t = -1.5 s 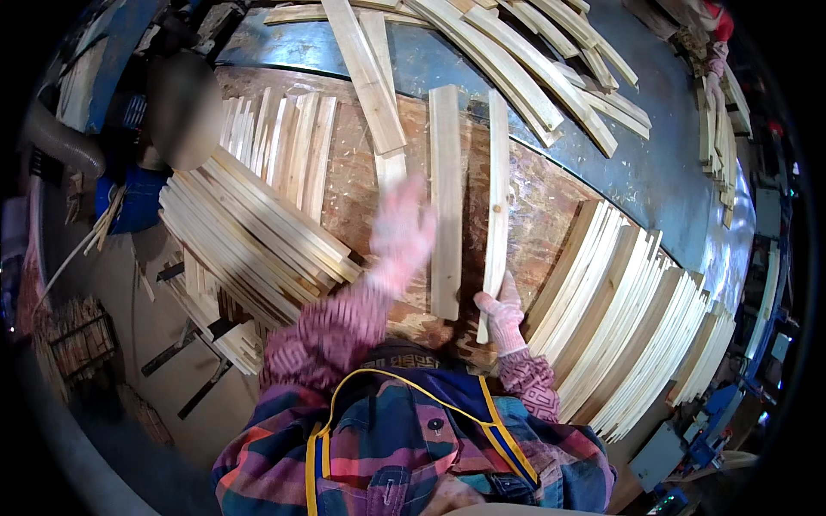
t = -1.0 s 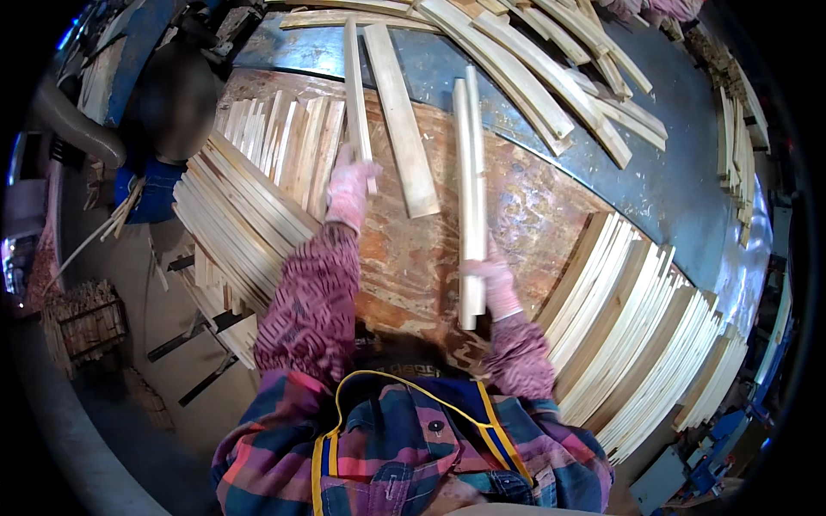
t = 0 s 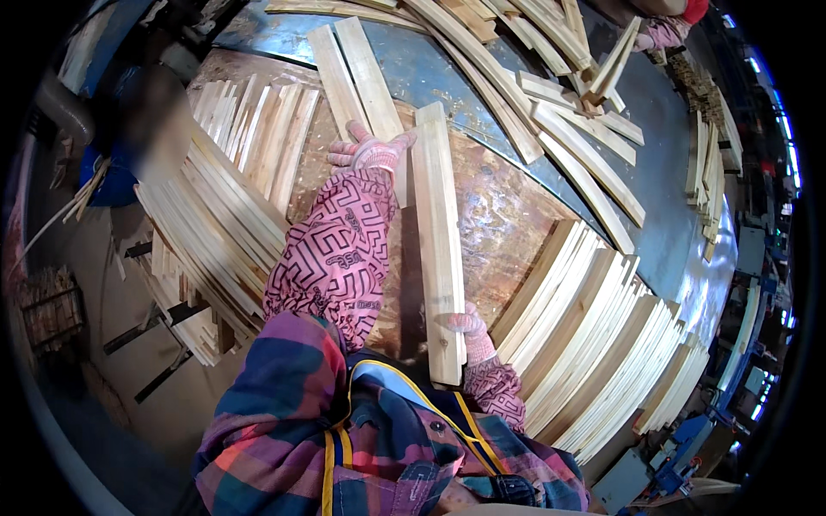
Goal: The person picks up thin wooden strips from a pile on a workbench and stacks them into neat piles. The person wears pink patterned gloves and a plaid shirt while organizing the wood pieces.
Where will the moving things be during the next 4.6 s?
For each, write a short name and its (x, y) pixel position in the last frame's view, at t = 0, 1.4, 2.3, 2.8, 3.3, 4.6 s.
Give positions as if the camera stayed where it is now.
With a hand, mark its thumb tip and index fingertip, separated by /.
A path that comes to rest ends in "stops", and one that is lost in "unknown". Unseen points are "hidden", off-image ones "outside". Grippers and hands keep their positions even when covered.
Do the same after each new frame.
bundle of wooden strips: (439, 243) (426, 165) (425, 151) (425, 151) (400, 154) (401, 125)
curved wooden strip: (591, 157) (544, 117) (498, 173) (351, 163) hidden hidden
pale wooden strip: hidden (636, 223) (629, 202) (514, 164) hidden hidden
left hand: (410, 140)/(346, 127) (407, 228)/(365, 179) (459, 240)/(453, 198) (334, 234)/(338, 209) (399, 202)/(356, 148) (413, 226)/(378, 171)
right hand: (448, 320)/(434, 303) (565, 179)/(576, 174) (597, 201)/(589, 190) (461, 231)/(471, 235) (467, 164)/(463, 151) (484, 50)/(498, 18)

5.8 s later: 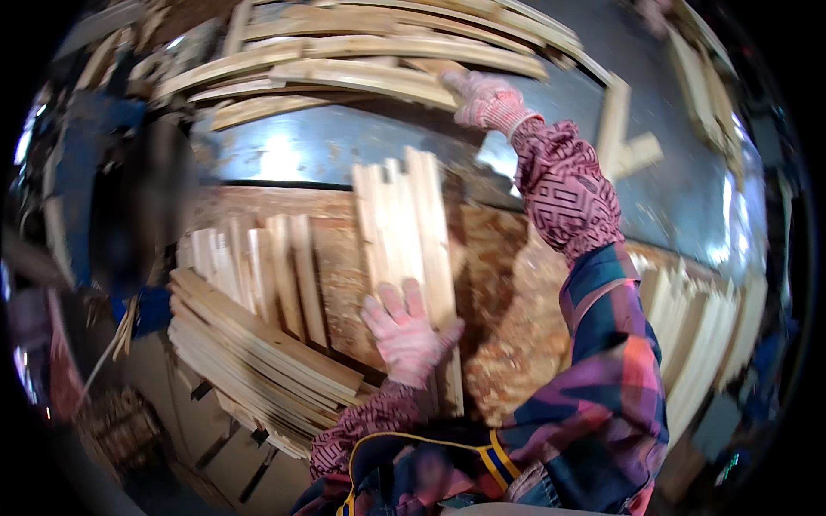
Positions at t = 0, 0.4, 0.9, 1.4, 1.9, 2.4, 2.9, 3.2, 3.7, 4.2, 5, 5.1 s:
bundle of wooden strips: (410, 271) (433, 283) (428, 294) (426, 315) (458, 294) (579, 266) (477, 386) (474, 381) (491, 437) (624, 392) (639, 379) (636, 373)
pale wooden strip: (613, 126) (613, 126) (599, 177) hidden hidden hidden hidden hidden hidden hidden hidden hidden
pale wooden strip: (596, 172) (596, 172) (628, 156) hidden hidden hidden hidden hidden hidden hidden hidden hidden
left hand: (459, 327)/(406, 282) (452, 314)/(395, 268) (450, 313)/(394, 271) (352, 235)/(347, 251) (412, 247)/(367, 223) (504, 362)/(454, 259) (424, 397)/(426, 368) (415, 377)/(411, 354) (465, 441)/(461, 404) (605, 414)/(608, 381) (623, 395)/(591, 351) (610, 390)/(578, 346)
right hand: (461, 125)/(447, 99) (489, 296)/(496, 269) (600, 147)/(604, 153) (462, 312)/(481, 278) (482, 250)/(503, 224) (638, 303)/(653, 268) (525, 419)/(524, 399) (530, 391)/(539, 373) (509, 441)/(534, 417) (639, 419)/(653, 406) (642, 396)/(669, 372) (642, 396)/(668, 371)

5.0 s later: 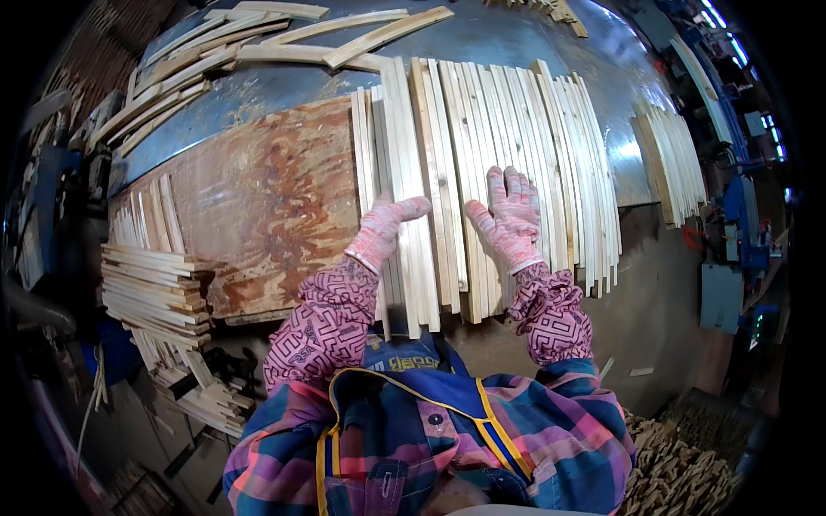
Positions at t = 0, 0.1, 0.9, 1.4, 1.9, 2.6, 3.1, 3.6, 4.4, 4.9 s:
bundle of wooden strips: (465, 193) (456, 189) (493, 132) stops
bundle of thin wooden strips: hidden hidden hidden hidden (208, 142) (224, 179) (246, 217) (204, 194) stops
pale wooden strip: hidden hidden hidden hidden (185, 80) (238, 173) hidden hidden hidden hidden
tan wooden strip: hidden hidden hidden hidden hidden (145, 127) (150, 137) (193, 154) hidden hidden
pale wooden strip: hidden hidden hidden hidden hidden hidden hidden (134, 106) (144, 99) (182, 97)
left hand: (426, 203)/(389, 191) (409, 206)/(373, 192) (280, 220)/(283, 190) (212, 187)/(209, 178) (229, 146)/(236, 143) (243, 187)/(239, 193) (262, 229)/(245, 234) (224, 203)/(224, 208) (215, 191)/(178, 193) (213, 183)/(176, 187)
right hand: (471, 204)/(501, 168) (470, 203)/(499, 168) (289, 215)/(286, 187) (254, 61)/(249, 36) (221, 96)/(218, 71) (275, 218)/(282, 208) (176, 155)/(175, 131) (232, 190)/(231, 174) (203, 96)/(185, 80) (259, 113)/(244, 96)

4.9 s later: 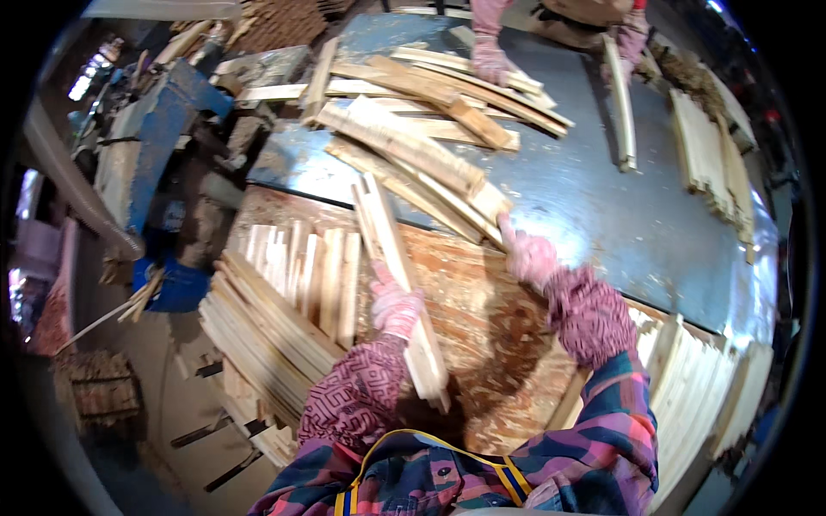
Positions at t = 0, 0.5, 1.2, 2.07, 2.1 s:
bundle of thin wooden strips: (400, 290) (422, 319) (412, 343) (417, 334) (414, 334)
thin wooden strip: (432, 191) (468, 306) (441, 320) hidden hidden
tan wooden strip: hidden (451, 241) (486, 306) hidden hidden
pale wooden strip: (426, 152) (507, 216) (507, 216) (475, 228) (468, 243)
left hand: (422, 292)/(369, 262) (453, 327)/(414, 295) (436, 336)/(393, 310) (445, 341)/(389, 314) (445, 339)/(389, 314)
right hand: (518, 253)/(508, 215) (482, 298)/(490, 262) (456, 396)/(458, 369) (474, 311)/(497, 279) (469, 328)/(490, 294)

